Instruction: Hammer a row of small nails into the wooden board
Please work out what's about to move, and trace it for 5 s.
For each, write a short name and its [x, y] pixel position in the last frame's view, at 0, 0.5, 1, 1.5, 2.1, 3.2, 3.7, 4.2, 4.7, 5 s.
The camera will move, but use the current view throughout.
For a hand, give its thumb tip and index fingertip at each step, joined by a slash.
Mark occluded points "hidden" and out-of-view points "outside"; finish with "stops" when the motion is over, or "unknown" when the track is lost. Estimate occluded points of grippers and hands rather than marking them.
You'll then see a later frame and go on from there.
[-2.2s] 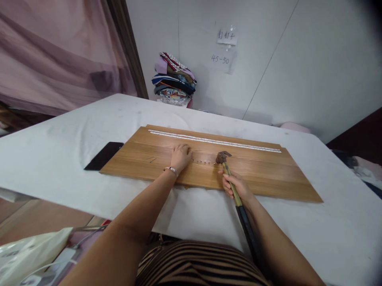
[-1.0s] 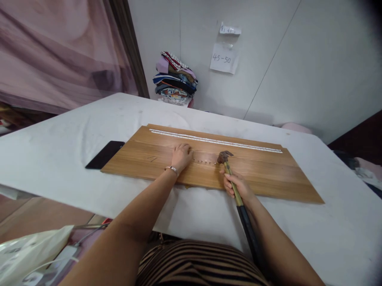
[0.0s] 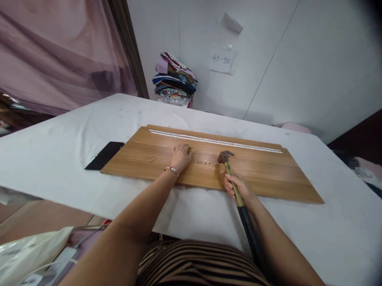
claw hammer with yellow and black handle: [240, 202] [239, 202] [240, 201] [240, 201] [240, 202] [252, 198] [241, 202] [239, 202] stops
right hand: [224, 175]/[221, 173] [224, 175]/[220, 174] [224, 175]/[221, 174] [224, 175]/[221, 173] [224, 177]/[220, 175] [240, 170]/[234, 167] [224, 176]/[222, 175] stops

